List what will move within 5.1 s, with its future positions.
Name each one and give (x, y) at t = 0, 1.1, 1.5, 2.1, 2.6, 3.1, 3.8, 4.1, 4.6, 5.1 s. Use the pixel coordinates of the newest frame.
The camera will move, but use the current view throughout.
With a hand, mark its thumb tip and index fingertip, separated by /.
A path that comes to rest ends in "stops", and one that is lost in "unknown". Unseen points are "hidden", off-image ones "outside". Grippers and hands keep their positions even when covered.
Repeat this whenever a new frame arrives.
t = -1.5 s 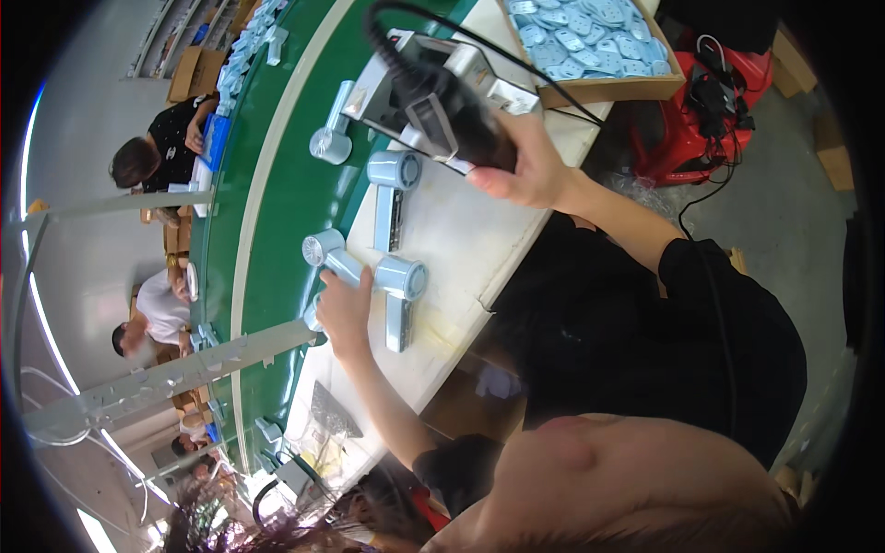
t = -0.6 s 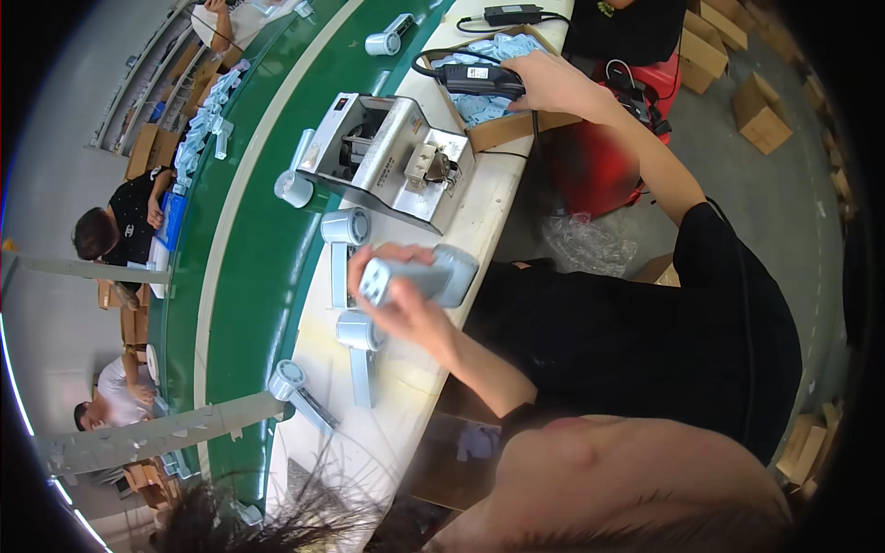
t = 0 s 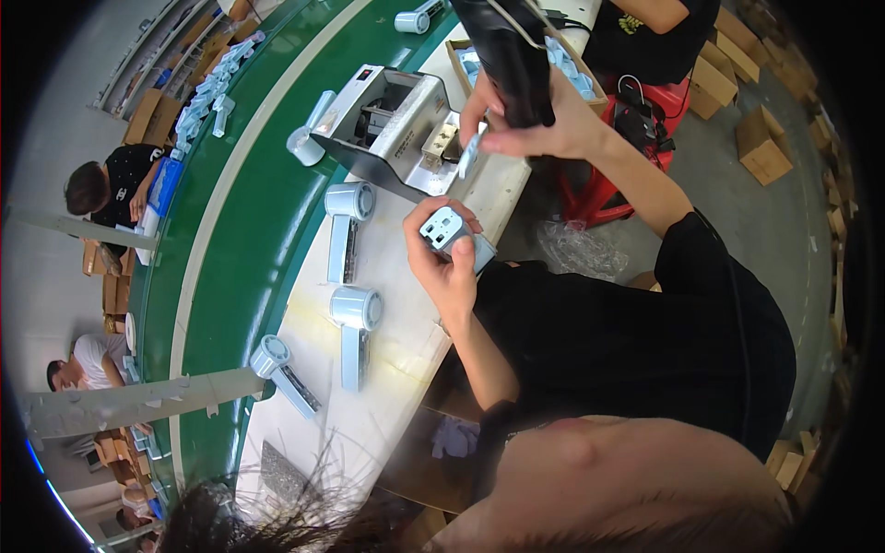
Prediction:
black corded electric screwdriver: (512, 58) (469, 55) (422, 52) (437, 53) (428, 26) (443, 52) (427, 31) (337, 49) (318, 77) (461, 57)
light blue handheld fan: (459, 241) (442, 250) (449, 231) stops
small light blue end cap: (472, 149) (415, 246) (429, 220) stops
left hand: (468, 236)/(441, 200) (431, 238)/(411, 219) (453, 235)/(426, 202) (452, 230)/(425, 203) (456, 227)/(432, 205) (453, 230)/(427, 207) (452, 230)/(427, 206) (450, 229)/(425, 204) (457, 238)/(428, 211) (453, 231)/(427, 200)
right hand: (488, 151)/(503, 120) (463, 18)/(429, 38) (406, 38)/(388, 63) (433, 13)/(402, 49) outside (438, 40)/(409, 63) outside/(361, 56) (313, 64)/(336, 140) (299, 72)/(312, 155) outside/(415, 34)

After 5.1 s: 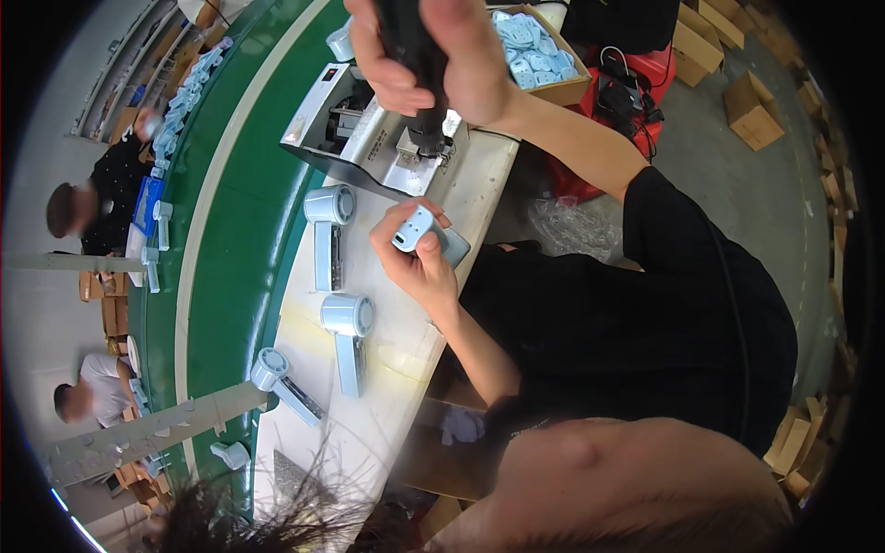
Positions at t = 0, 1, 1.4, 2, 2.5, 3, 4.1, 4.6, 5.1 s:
black corded electric screwdriver: (415, 55) (288, 97) (282, 134) (221, 141) (489, 55) (468, 56) (409, 82) (488, 24) (459, 9)
light blue handheld fan: (434, 238) (438, 244) (436, 249) (434, 250) (431, 245) (258, 238) (262, 145) stops
light blue handheld fan: (281, 383) (281, 383) (281, 383) (281, 383) (281, 383) (281, 383) (272, 396) (397, 323) (432, 282)
small light blue end cap: (412, 229) (415, 232) (418, 233) (420, 234) (411, 235) (265, 205) hidden hidden hidden
left hand: (433, 238)/(405, 204) (435, 244)/(407, 213) (436, 237)/(402, 202) (441, 241)/(404, 204) (438, 247)/(408, 215) (291, 204)/(269, 198) (281, 421)/(255, 431) (373, 318)/(323, 312) (435, 233)/(392, 213)
right hand: outside/(362, 35) (252, 15)/(299, 184) (266, 216)/(336, 231) (197, 197)/(288, 225) outside/(442, 41) (469, 90)/(457, 96) (419, 129)/(417, 90) (503, 50)/(499, 26) (486, 37)/(483, 14)

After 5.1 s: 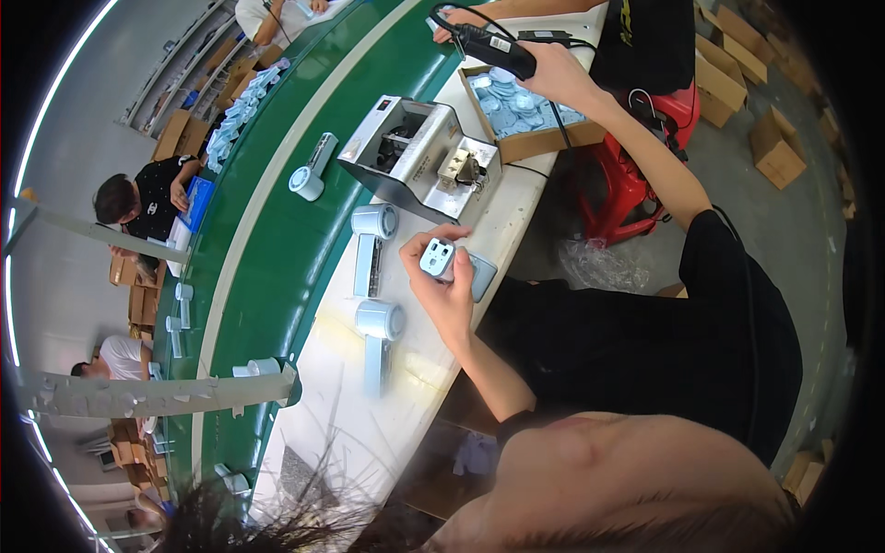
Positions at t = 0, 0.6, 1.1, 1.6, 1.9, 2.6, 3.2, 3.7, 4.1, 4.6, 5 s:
black corded electric screwdriver: (498, 53) (496, 292) (509, 284) (479, 93) (463, 77) (419, 97) (321, 120) (339, 120) (324, 135) (302, 148) (342, 161)
light blue handheld fan: (458, 268) (468, 266) (467, 249) (471, 237) (473, 233) (461, 239) (459, 249) (457, 243) (457, 246) (451, 247) (447, 246)
small light blue end cap: hidden (449, 268) (453, 260) (452, 255) (449, 250) (447, 246) stops
left hand: (467, 245)/(432, 226) (475, 248)/(425, 247) (480, 267)/(434, 227) (465, 258)/(437, 231) (468, 259)/(444, 234) (464, 257)/(441, 231) (469, 254)/(445, 231) (469, 253)/(448, 228) (470, 253)/(447, 229) (470, 248)/(441, 226) (471, 243)/(441, 227)
right hand: (521, 78)/(518, 57) (501, 258)/(477, 254) (503, 257)/(476, 257) (474, 165)/(466, 148) (451, 63)/(433, 84) (423, 6)/(377, 113) (316, 152)/(347, 199) (320, 134)/(363, 184) (314, 161)/(344, 202) (300, 163)/(333, 211) (317, 93)/(306, 173)

